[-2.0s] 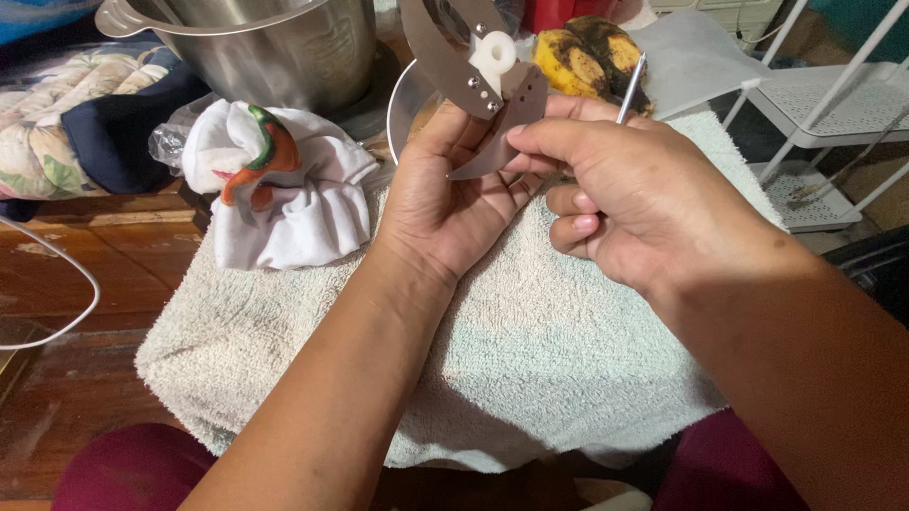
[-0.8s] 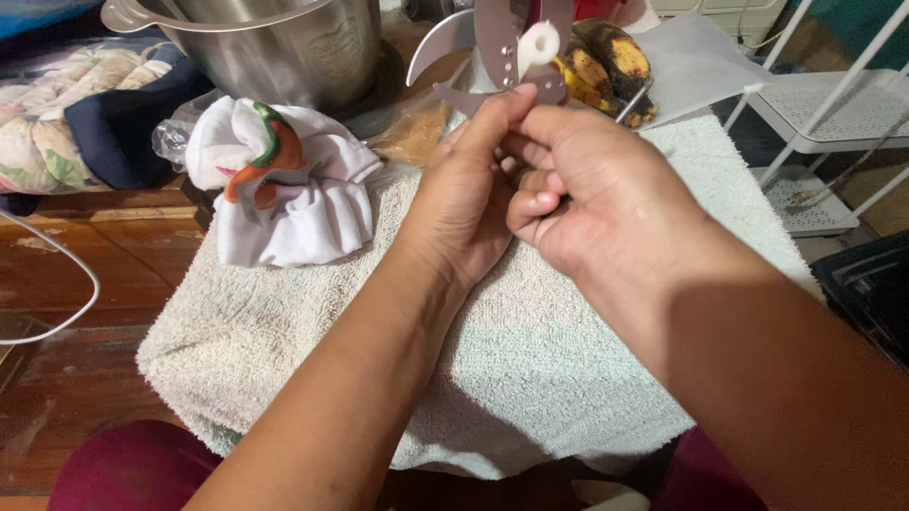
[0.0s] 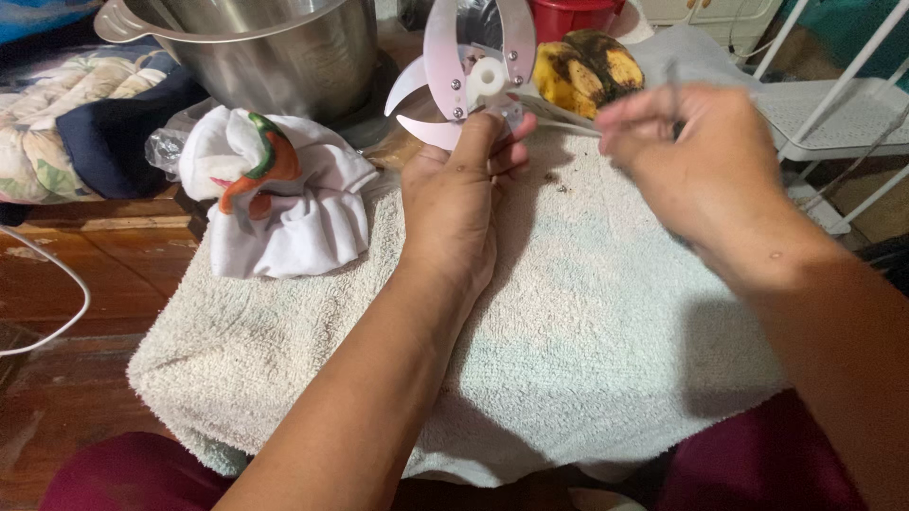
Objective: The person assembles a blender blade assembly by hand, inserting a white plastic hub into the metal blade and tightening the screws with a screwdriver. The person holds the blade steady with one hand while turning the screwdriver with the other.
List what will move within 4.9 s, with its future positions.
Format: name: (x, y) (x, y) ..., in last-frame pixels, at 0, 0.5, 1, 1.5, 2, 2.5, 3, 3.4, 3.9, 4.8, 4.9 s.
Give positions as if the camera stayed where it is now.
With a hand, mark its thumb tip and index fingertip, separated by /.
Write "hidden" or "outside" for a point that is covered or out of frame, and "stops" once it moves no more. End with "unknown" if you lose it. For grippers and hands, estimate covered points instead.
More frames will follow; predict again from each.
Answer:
metal blender blade assembly with white hub: (474, 85) (480, 89) (489, 89) (489, 87) (492, 86) (494, 88) (492, 87) (489, 86) (489, 88) (498, 92) (498, 92)
small screwdriver with black handle: (675, 121) (622, 175) (633, 113) (585, 145) (590, 136) (580, 147) (592, 136) (605, 129) (597, 134) (566, 135) (567, 137)
tiny metal screw: (562, 187) (557, 186) (549, 108) (520, 116) (524, 118) (522, 120) (521, 119) (522, 120) (523, 121) (527, 129) (528, 128)
left hand: (494, 113)/(507, 111) (498, 117)/(509, 113) (506, 117)/(524, 119) (504, 119)/(519, 120) (509, 122)/(526, 129) (508, 121)/(526, 125) (508, 120)/(523, 125) (505, 119)/(521, 122) (506, 119)/(521, 121) (515, 125)/(531, 133) (513, 124)/(530, 132)
right hand: (607, 141)/(602, 129) (560, 192)/(567, 178) (554, 95)/(556, 87) (526, 121)/(535, 111) (531, 125)/(545, 110) (525, 121)/(548, 117) (539, 132)/(541, 115) (533, 126)/(556, 91) (587, 130)/(579, 130) (581, 122)/(584, 137) (570, 110)/(578, 126)

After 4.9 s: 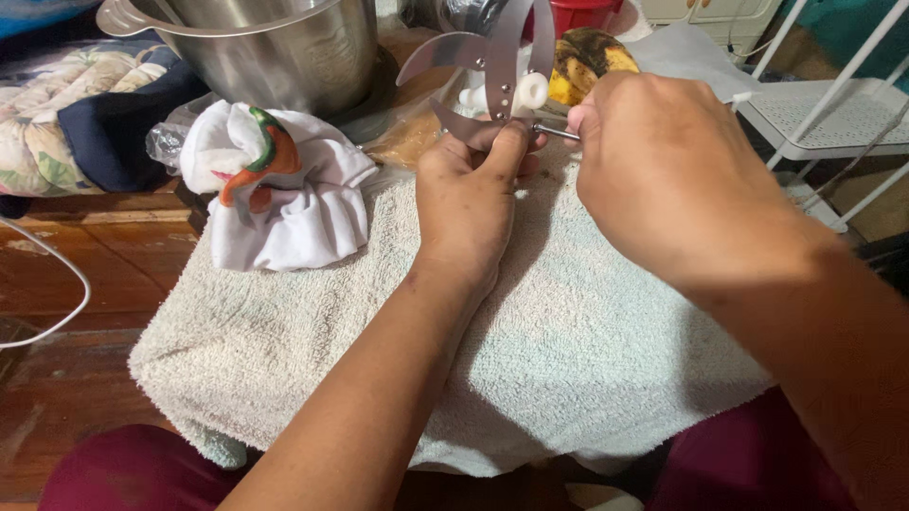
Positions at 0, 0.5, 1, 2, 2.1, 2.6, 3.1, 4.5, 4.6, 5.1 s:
metal blender blade assembly with white hub: (504, 91) (508, 91) (503, 94) (502, 88) (500, 89) (502, 87) (503, 86) (502, 93) (503, 96) (474, 83)
small screwdriver with black handle: (574, 136) (569, 134) (550, 133) (537, 123) (586, 144) (595, 137) (598, 140) (544, 132) (544, 136) (599, 152)
tiny metal screw: (535, 126) (536, 128) (531, 131) (532, 129) (532, 129) (536, 125) (537, 126) (528, 129) (529, 131) (508, 114)
left hand: (520, 123)/(535, 131) (520, 123)/(540, 135) (518, 125)/(534, 133) (517, 125)/(534, 127) (517, 121)/(532, 124) (521, 116)/(537, 120) (522, 118)/(535, 119) (515, 126)/(536, 140) (513, 127)/(531, 142) (496, 115)/(520, 123)
right hand: (577, 109)/(585, 125) (572, 114)/(573, 165) (545, 107)/(563, 136) (562, 127)/(581, 181) (549, 136)/(579, 145) (561, 126)/(586, 133) (559, 125)/(578, 132) (563, 128)/(551, 141) (559, 137)/(544, 149) (576, 127)/(562, 134)

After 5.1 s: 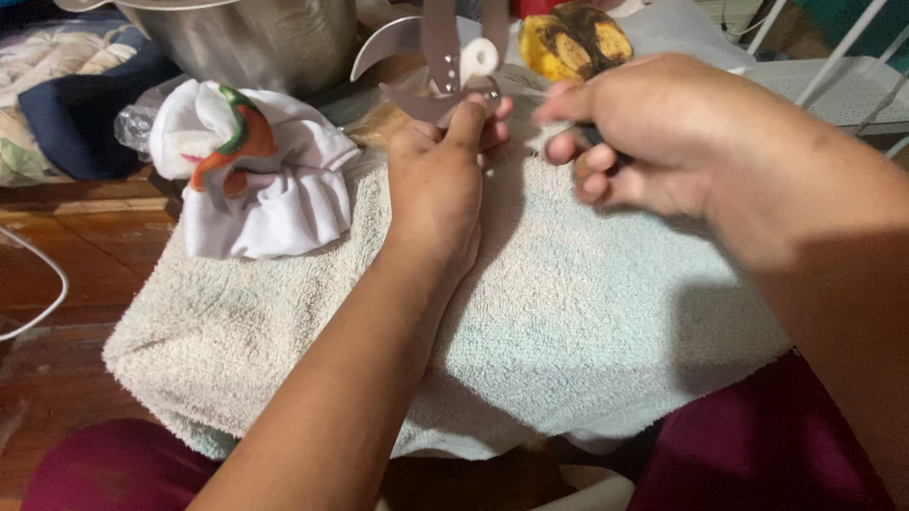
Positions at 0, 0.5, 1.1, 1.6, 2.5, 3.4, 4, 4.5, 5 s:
metal blender blade assembly with white hub: (456, 62) (460, 58) (477, 61) (492, 61) (490, 48) (494, 54) (497, 57) (497, 57) (504, 62)
small screwdriver with black handle: (587, 133) (581, 135) (560, 75) (572, 87) (564, 91) (562, 103) (564, 114) (558, 108) (558, 116)
left hand: (480, 96)/(505, 105) (484, 102)/(501, 88) (497, 104)/(512, 100) (510, 111)/(528, 110) (508, 106)/(528, 103) (513, 110)/(530, 109) (503, 98)/(531, 115) (504, 99)/(535, 107) (504, 99)/(537, 111)
right hand: (562, 107)/(548, 116) (537, 139)/(545, 134) (518, 98)/(520, 74) (516, 99)/(517, 87) (509, 81)/(516, 82) (518, 72)/(531, 73) (522, 95)/(526, 88) (520, 91)/(528, 74) (522, 102)/(535, 100)

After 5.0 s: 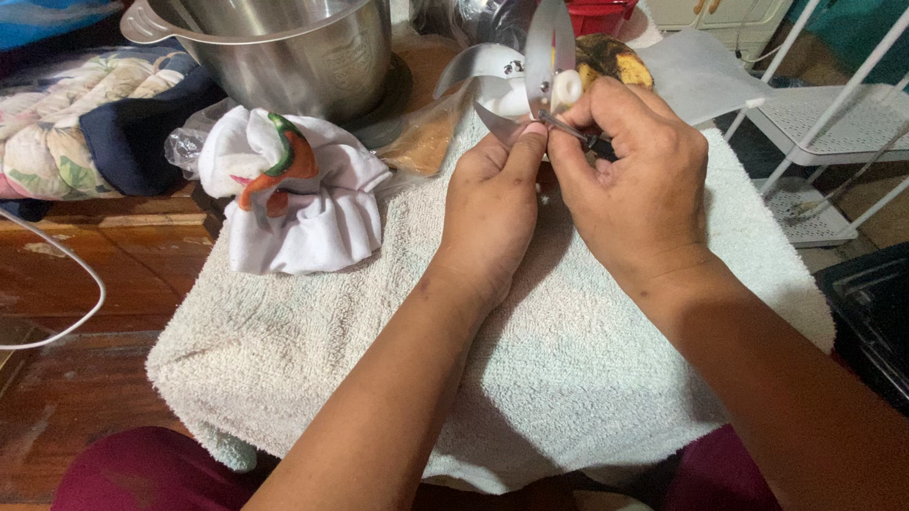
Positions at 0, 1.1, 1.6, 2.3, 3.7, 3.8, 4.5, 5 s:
small screwdriver with black handle: (592, 143) (640, 115) (595, 109) (598, 141) (593, 164) (597, 163) (634, 134) (635, 129)
right hand: (557, 129)/(569, 128) (590, 123)/(591, 118) (558, 117)/(563, 112) (553, 123)/(562, 97) (562, 119)/(581, 111) (566, 117)/(584, 108) (578, 114)/(574, 109) (568, 109)/(567, 95)

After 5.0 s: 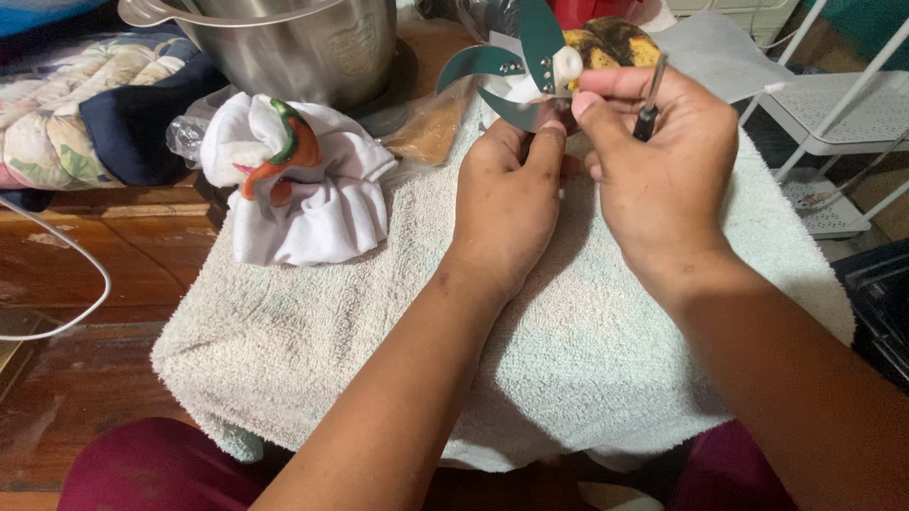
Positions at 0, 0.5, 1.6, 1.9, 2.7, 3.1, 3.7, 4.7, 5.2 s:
metal blender blade assembly with white hub: (541, 72) (542, 73) (544, 75) (547, 77) (546, 73) (541, 73) (547, 74) (558, 76) (559, 75)
small screwdriver with black handle: (648, 115) (644, 126) (629, 143) (627, 146) (659, 149) (654, 143) (621, 145) (643, 146) (627, 143)
left hand: (556, 122)/(571, 136) (556, 120)/(571, 126) (555, 113)/(573, 122) (557, 117)/(574, 117) (564, 109)/(573, 119) (554, 104)/(571, 109) (562, 121)/(572, 127) (567, 130)/(578, 135) (558, 122)/(578, 130)
right hand: (578, 94)/(577, 80) (581, 95)/(577, 90) (576, 109)/(578, 93) (575, 109)/(579, 100) (583, 112)/(581, 100) (571, 113)/(564, 98) (580, 105)/(588, 93) (579, 115)/(584, 101) (571, 107)/(576, 108)

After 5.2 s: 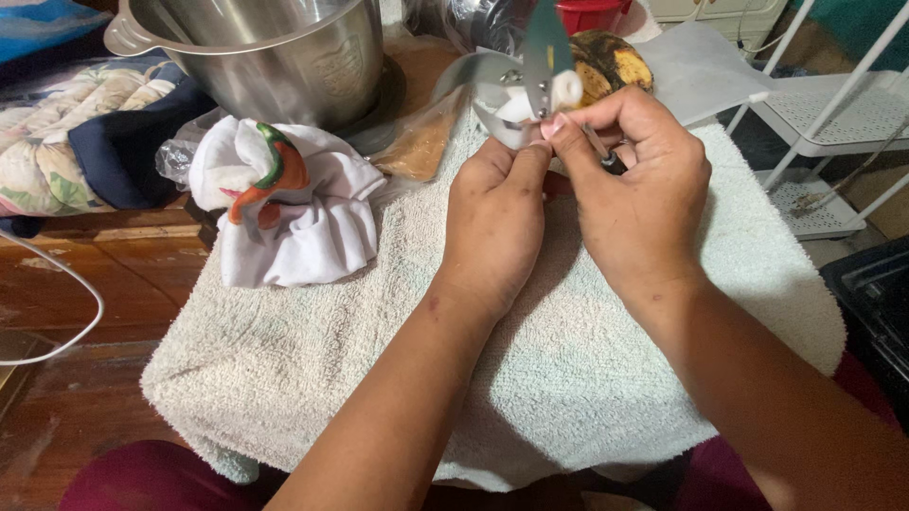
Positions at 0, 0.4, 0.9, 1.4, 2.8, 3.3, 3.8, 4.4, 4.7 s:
metal blender blade assembly with white hub: (540, 94) (534, 92) (535, 91) (538, 93) (534, 96) (532, 101) (543, 102) (518, 93) (519, 98)
small screwdriver with black handle: (608, 159) (615, 146) (609, 155) (604, 158) (594, 170) (595, 173) (593, 166) (614, 165) (630, 145)

